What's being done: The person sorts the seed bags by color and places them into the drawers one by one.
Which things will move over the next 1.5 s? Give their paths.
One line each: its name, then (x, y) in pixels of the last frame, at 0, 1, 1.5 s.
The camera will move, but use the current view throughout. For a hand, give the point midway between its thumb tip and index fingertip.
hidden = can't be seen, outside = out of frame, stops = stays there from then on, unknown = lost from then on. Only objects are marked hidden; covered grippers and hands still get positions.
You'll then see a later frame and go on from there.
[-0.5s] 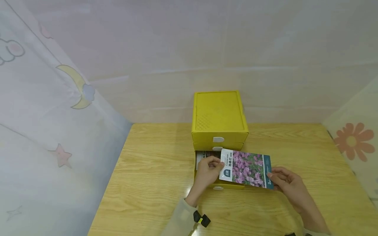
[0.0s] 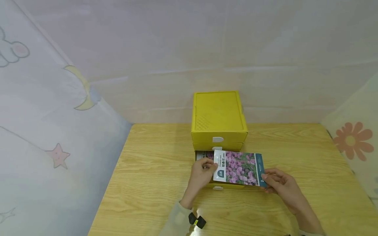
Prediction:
pink flower seed packet: (239, 168) (226, 168) (225, 168)
left hand: (222, 166) (209, 167) (208, 173)
right hand: (267, 175) (255, 178) (255, 178)

